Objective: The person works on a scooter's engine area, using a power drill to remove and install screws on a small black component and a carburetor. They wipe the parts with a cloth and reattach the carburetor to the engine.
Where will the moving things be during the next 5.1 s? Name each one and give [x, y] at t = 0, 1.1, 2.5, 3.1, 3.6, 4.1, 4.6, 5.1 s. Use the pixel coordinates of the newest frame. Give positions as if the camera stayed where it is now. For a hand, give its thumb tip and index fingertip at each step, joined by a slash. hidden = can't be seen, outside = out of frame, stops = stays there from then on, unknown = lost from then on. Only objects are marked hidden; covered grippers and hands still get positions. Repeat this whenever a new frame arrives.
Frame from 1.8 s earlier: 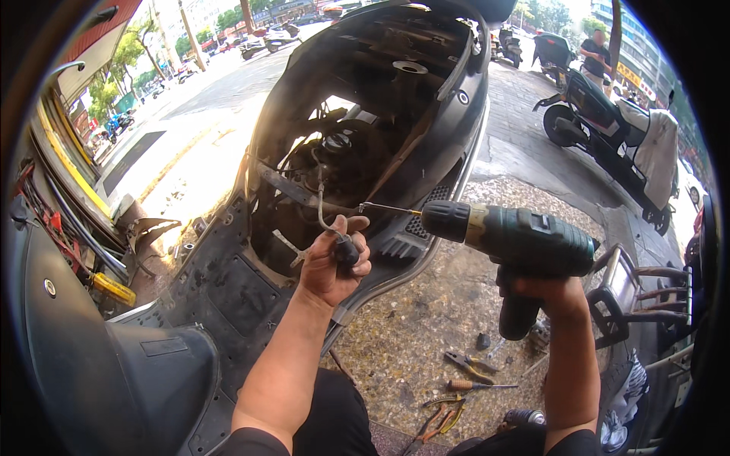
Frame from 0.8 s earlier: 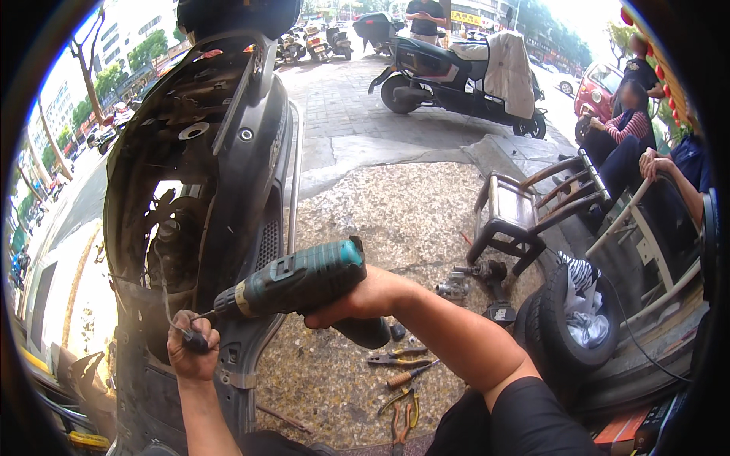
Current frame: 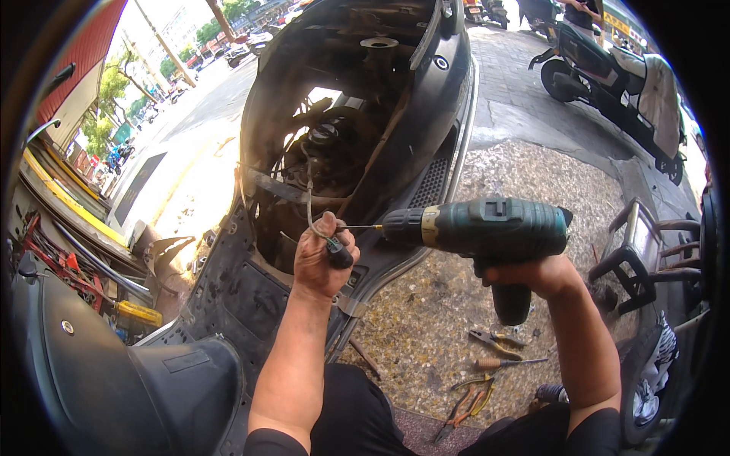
teal cordless power drill: [490, 230] [495, 239] [466, 275] [468, 272] [469, 273] [477, 273] [480, 284] [471, 283]
small black wired component with metal bracket: [338, 253] [334, 245] [332, 247] [325, 244] [327, 244] [338, 246] [342, 243] [341, 250]
left hand: [322, 215]/[334, 228] [313, 211]/[335, 218] [315, 220]/[321, 229] [311, 219]/[318, 227] [314, 219]/[321, 227] [326, 222]/[334, 227] [321, 214]/[339, 229] [329, 221]/[332, 240]
right hand: [485, 277]/[477, 235] [485, 286]/[478, 247] [466, 320]/[462, 287] [456, 321]/[447, 274] [460, 320]/[449, 275] [467, 319]/[460, 284] [475, 321]/[472, 288] [475, 319]/[471, 286]

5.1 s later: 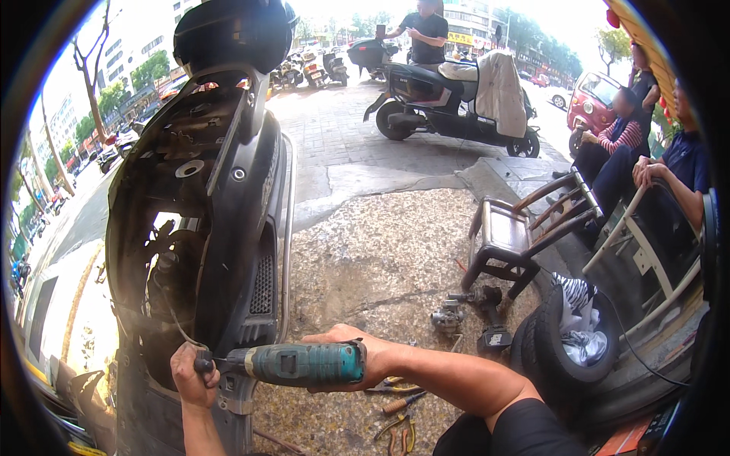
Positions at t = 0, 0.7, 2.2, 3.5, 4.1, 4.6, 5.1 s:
teal cordless power drill: [300, 364] [305, 370] [327, 376] [333, 351] [326, 344] [327, 347] [321, 363]
small black wired component with metal bracket: [204, 364] [208, 365] [216, 366] [227, 348] [229, 348] [223, 348] [219, 355]
left hand: [187, 343]/[195, 357] [193, 346]/[201, 359] [203, 350]/[213, 360] [210, 344]/[216, 339] [213, 342]/[219, 339] [205, 341]/[211, 341] [201, 344]/[210, 345]
right hand: [315, 391]/[303, 365] [327, 380]/[315, 361] [339, 374]/[328, 359] [346, 364]/[320, 335] [339, 368]/[324, 343] [334, 380]/[322, 360] [337, 385]/[315, 359]

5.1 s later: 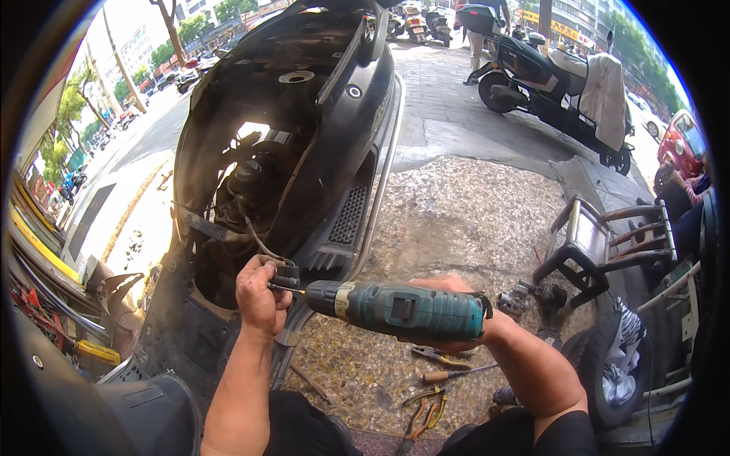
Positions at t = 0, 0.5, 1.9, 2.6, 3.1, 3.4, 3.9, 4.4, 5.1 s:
teal cordless power drill: [405, 311] [412, 309] [398, 341] [396, 348] [398, 327] [385, 329] [378, 332] [374, 315] [389, 332]
small black wired component with metal bracket: [285, 277] [298, 275] [310, 282] [287, 288] [259, 285] [256, 287] [262, 289] [271, 282] [278, 287]
left hand: [268, 262]/[278, 265] [281, 262]/[290, 264] [296, 263]/[302, 274] [279, 269]/[283, 273] [247, 260]/[259, 271] [250, 260]/[258, 274] [253, 258]/[259, 274] [258, 253]/[261, 270] [267, 258]/[264, 274]
right hand: [414, 340]/[399, 306] [420, 332]/[418, 310] [422, 308]/[405, 297] [419, 315]/[392, 300] [418, 330]/[402, 294] [409, 330]/[391, 293] [400, 333]/[386, 295] [383, 346]/[376, 320] [401, 323]/[399, 305]

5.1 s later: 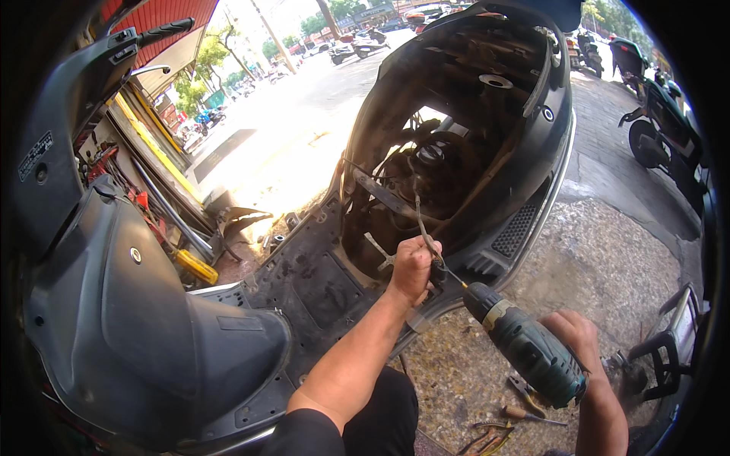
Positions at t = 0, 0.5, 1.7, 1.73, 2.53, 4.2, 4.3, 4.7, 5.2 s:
teal cordless power drill: [533, 350] [541, 335] [478, 411] [480, 412] [481, 419] stops
small black wired component with metal bracket: [437, 274] [432, 269] [470, 232] [471, 231] [440, 260] [510, 220] [512, 219] hidden hidden
white cloth with black zebra stripes: hidden hidden hidden hidden hidden hidden hidden [570, 305] [504, 283]
left hand: [436, 243]/[428, 257] [428, 235]/[426, 253] [455, 250]/[461, 230] [455, 250]/[461, 229] [439, 249]/[441, 242] [497, 195]/[514, 196] [496, 192]/[514, 195] [462, 182]/[485, 183] [439, 191]/[453, 183]
right hand: [537, 347]/[541, 329] [527, 362]/[535, 330] [486, 433]/[493, 429] [487, 434]/[494, 431] [489, 387]/[495, 389] unknown

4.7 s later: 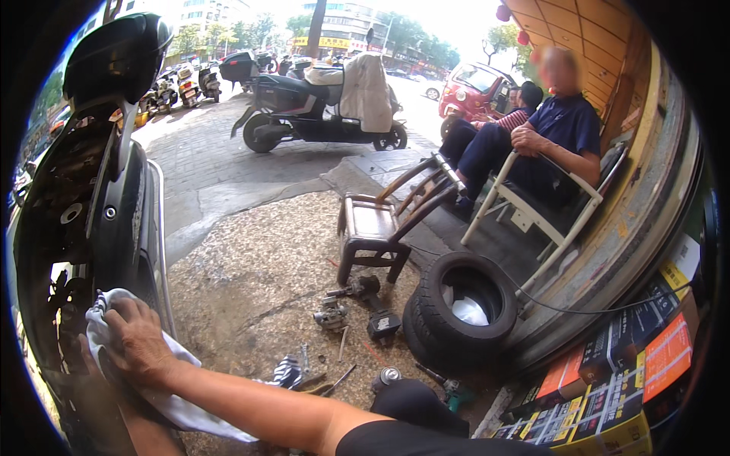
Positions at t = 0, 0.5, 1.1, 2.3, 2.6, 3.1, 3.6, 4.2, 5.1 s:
small black wired component with metal bracket: hidden hidden hidden [135, 361] [142, 379] [136, 393] [132, 401] [130, 402] [137, 406]
white cloth with black zebra stripes: [154, 370] [145, 383] [146, 387] [457, 266] [436, 305] [418, 299] [451, 272] [517, 265] [458, 317]
left hand: [88, 327]/[102, 311] [89, 342]/[93, 326] [86, 345]/[90, 331] [117, 343]/[123, 347] [124, 357]/[128, 360] [117, 379]/[123, 381] [113, 388]/[118, 391] [116, 393]/[118, 392] [125, 403]/[126, 403]
right hand: [107, 338]/[103, 316] [113, 353]/[105, 331] [113, 353]/[108, 328] [545, 157]/[554, 156] [478, 269]/[491, 263] [431, 310]/[436, 283] [505, 232]/[508, 234] [572, 205]/[578, 205] [471, 313]/[479, 308]

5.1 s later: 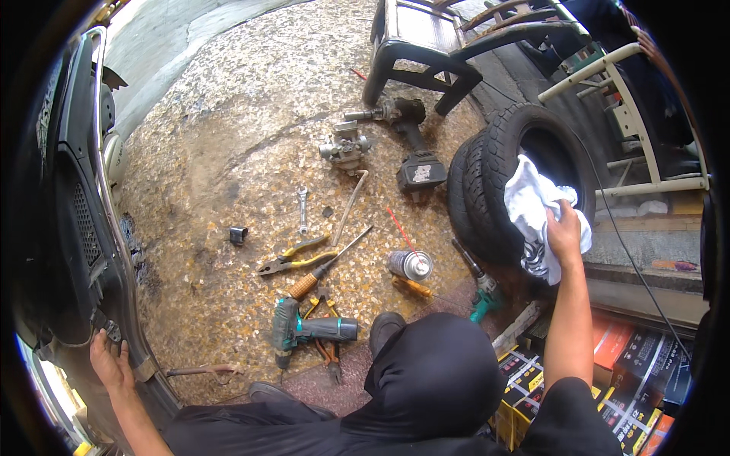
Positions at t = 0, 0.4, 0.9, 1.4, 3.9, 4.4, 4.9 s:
white cloth with black zebra stripes: [541, 217] [540, 206] [549, 206] [550, 199] hidden [192, 346] [252, 344]
left hand: [99, 330]/[102, 327] [100, 334]/[101, 328] [102, 343]/[104, 333] [88, 363]/[90, 352] unknown
right hand: [545, 206]/[553, 200] [547, 205]/[557, 198] [549, 199]/[561, 193] [553, 196]/[566, 193] [400, 169]/[404, 165] [439, 146]/[440, 141] [439, 151]/[441, 148]

